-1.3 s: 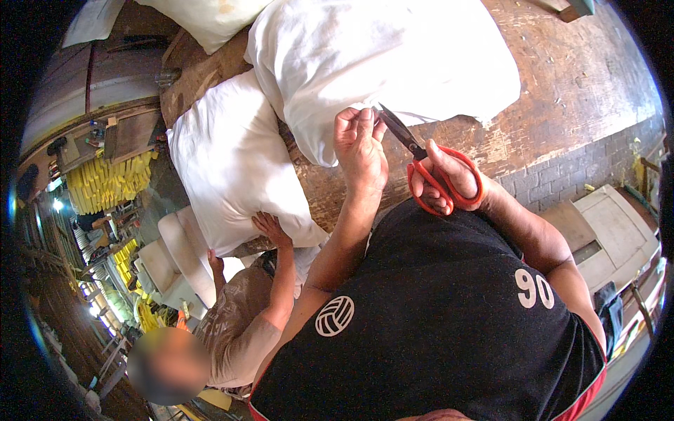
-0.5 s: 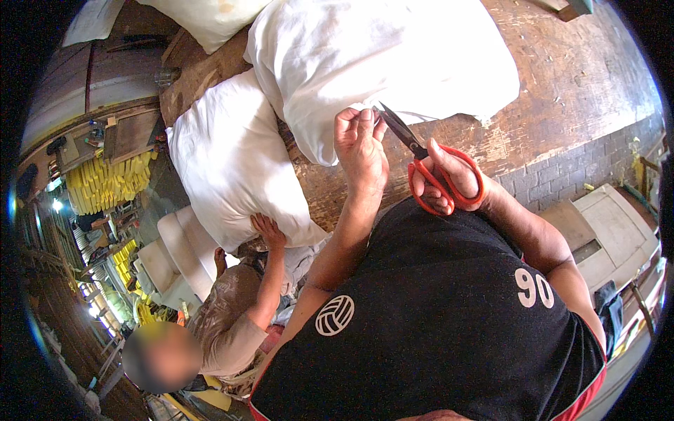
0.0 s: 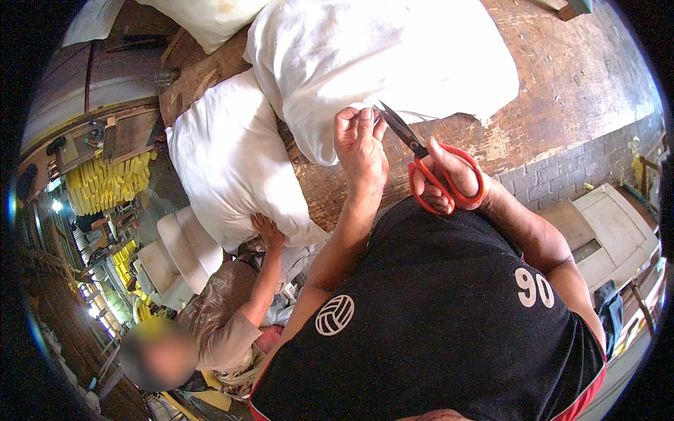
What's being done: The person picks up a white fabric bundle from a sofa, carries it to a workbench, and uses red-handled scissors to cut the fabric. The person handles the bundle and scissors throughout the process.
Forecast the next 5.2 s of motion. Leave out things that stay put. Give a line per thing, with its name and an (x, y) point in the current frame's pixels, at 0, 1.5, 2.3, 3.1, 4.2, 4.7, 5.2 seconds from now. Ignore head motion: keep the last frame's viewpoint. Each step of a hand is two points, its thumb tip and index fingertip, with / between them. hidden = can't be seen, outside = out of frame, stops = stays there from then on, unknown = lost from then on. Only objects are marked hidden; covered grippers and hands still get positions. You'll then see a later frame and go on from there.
red-handled scissors: (423, 156) (424, 153) (424, 152) (422, 153) (449, 126) (445, 131) (464, 120)
right hand: (436, 136)/(424, 193) (413, 160)/(419, 171) (429, 140)/(419, 185) (428, 141)/(422, 189) (429, 131)/(432, 146) (418, 138)/(422, 128) (440, 127)/(441, 124)

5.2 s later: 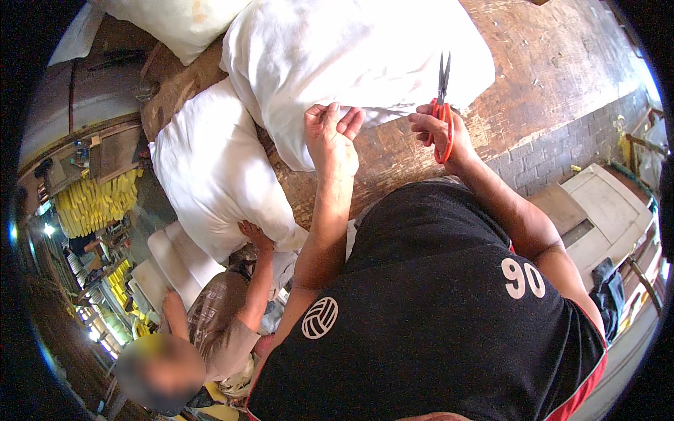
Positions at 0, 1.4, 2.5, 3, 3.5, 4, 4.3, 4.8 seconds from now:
red-handled scissors: (441, 109) (416, 121) (412, 143) (412, 142) (411, 139) (410, 136) (409, 142) (405, 102)
left hand: (334, 104)/(328, 107) (339, 103)/(336, 102) (335, 100)/(334, 96) (338, 100)/(336, 95) (340, 99)/(337, 96) (339, 101)/(335, 98) (339, 99)/(335, 97) (346, 110)/(343, 105)
right hand: (417, 118)/(418, 116) (411, 115)/(402, 148) (422, 121)/(405, 177) (421, 121)/(405, 177) (421, 120)/(405, 174) (418, 120)/(407, 159) (413, 128)/(409, 171) (388, 117)/(392, 99)

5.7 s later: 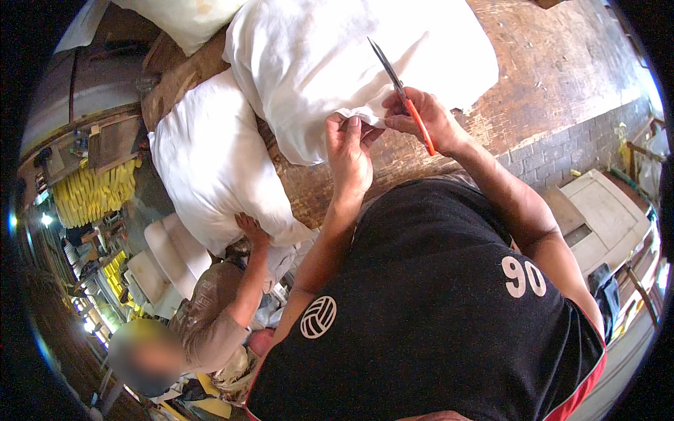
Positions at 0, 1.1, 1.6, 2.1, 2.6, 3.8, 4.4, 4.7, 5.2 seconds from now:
red-handled scissors: (405, 100) (412, 99) (415, 92) (417, 99) (408, 108) (420, 117) (406, 123) (416, 120) (453, 146)
white fabric bundle: (357, 63) (372, 68) (378, 65) stops
left hand: (354, 119)/(352, 113) (382, 133)/(383, 133) (386, 136)/(385, 132) (381, 140)/(377, 138) (386, 149)/(381, 143) (398, 144)/(396, 141) (392, 150)/(390, 146) (389, 148)/(389, 146) (380, 138)/(380, 133)
right hand: (391, 120)/(389, 106) (398, 120)/(397, 114) (403, 115)/(403, 111) (406, 124)/(402, 120) (402, 131)/(401, 124) (416, 135)/(411, 127) (406, 139)/(405, 129) (408, 133)/(410, 125) (449, 149)/(460, 173)

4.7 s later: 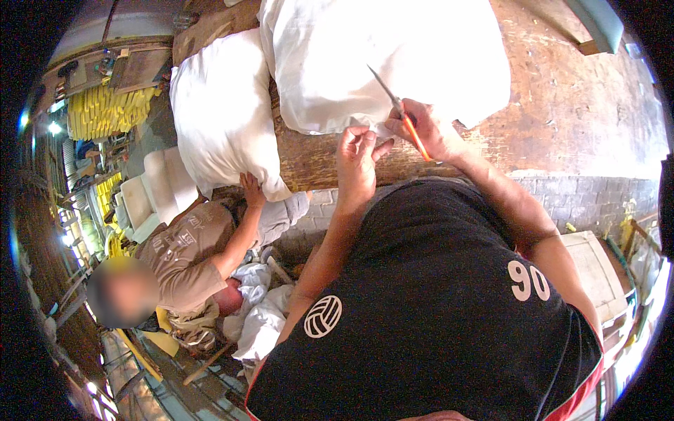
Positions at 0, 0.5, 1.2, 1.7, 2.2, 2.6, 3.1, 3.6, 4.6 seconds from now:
red-handled scissors: (403, 115) (431, 149) (428, 148) (428, 150) (429, 129) (393, 109) (405, 115) (405, 113) (422, 151)
left hand: (371, 133)/(372, 132) (363, 121)/(365, 117) (364, 128)/(366, 124) (367, 132)/(368, 130) (363, 128)/(366, 124) (370, 133)/(373, 130) (375, 132)/(379, 131) (370, 137)/(371, 135) (365, 140)/(365, 138)
right hand: (391, 124)/(398, 118) (423, 149)/(433, 177) (421, 148)/(440, 178) (421, 165)/(443, 162) (422, 147)/(436, 142) (382, 126)/(385, 114) (394, 131)/(394, 122) (391, 130)/(394, 122) (413, 163)/(445, 168)

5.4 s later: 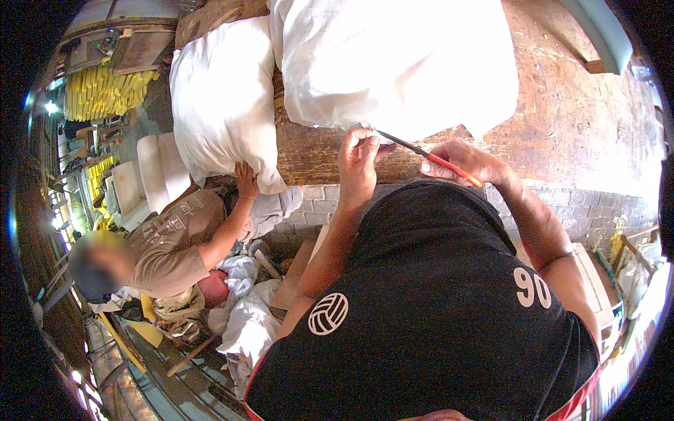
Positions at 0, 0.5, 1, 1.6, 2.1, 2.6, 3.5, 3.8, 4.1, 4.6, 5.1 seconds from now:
red-handled scissors: (429, 157) (427, 155) (425, 158) (388, 117) (406, 114) (430, 156) (424, 158) (423, 157) (424, 150) (388, 108) (388, 71)
left hand: (374, 136)/(376, 135) (372, 136)/(373, 132) (368, 133)/(369, 129) (372, 139)/(375, 137) (377, 135)/(381, 134) (368, 141)/(368, 138) (376, 142)/(373, 139) (366, 139)/(367, 135) (351, 142)/(353, 135) (367, 144)/(373, 141) (341, 119)/(344, 116)
right hand: (422, 167)/(440, 174) (421, 169)/(438, 170) (420, 168)/(438, 173) (383, 125)/(391, 127) (394, 127)/(402, 128) (423, 165)/(444, 178) (417, 168)/(441, 177) (416, 170)/(436, 174) (416, 164)/(436, 150) (381, 120)/(387, 116) (379, 83)/(384, 79)

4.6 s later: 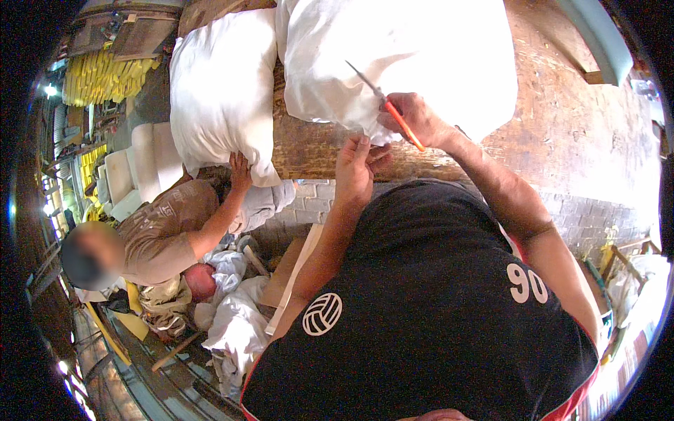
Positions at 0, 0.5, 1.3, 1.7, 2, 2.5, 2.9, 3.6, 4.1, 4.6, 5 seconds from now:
red-handled scissors: (388, 104) (390, 68) (407, 67) (398, 87) (411, 103) (438, 175) (426, 182) (418, 186) (428, 189) (426, 134) (424, 155)
white fabric bundle: (396, 61) (401, 53) (386, 54) (373, 63) (368, 56) (379, 62) (382, 62) (378, 66) stops
left hand: (364, 138)/(371, 136) (340, 113)/(344, 110) (355, 118)/(355, 113) (389, 128)/(385, 113) (388, 107)/(391, 111) (401, 110)/(412, 118) (413, 110)/(421, 115) (414, 123)/(417, 124) (403, 117)/(411, 120) (405, 127)/(408, 131) (390, 138)/(379, 136)
right hand: (381, 115)/(387, 112) (381, 79)/(386, 76) (394, 77)/(398, 69) (387, 101)/(395, 91) (392, 112)/(410, 103) (448, 168)/(418, 193) (438, 171)/(410, 198) (430, 175)/(404, 201) (434, 185)/(409, 203) (416, 142)/(428, 142) (414, 165)/(424, 163)

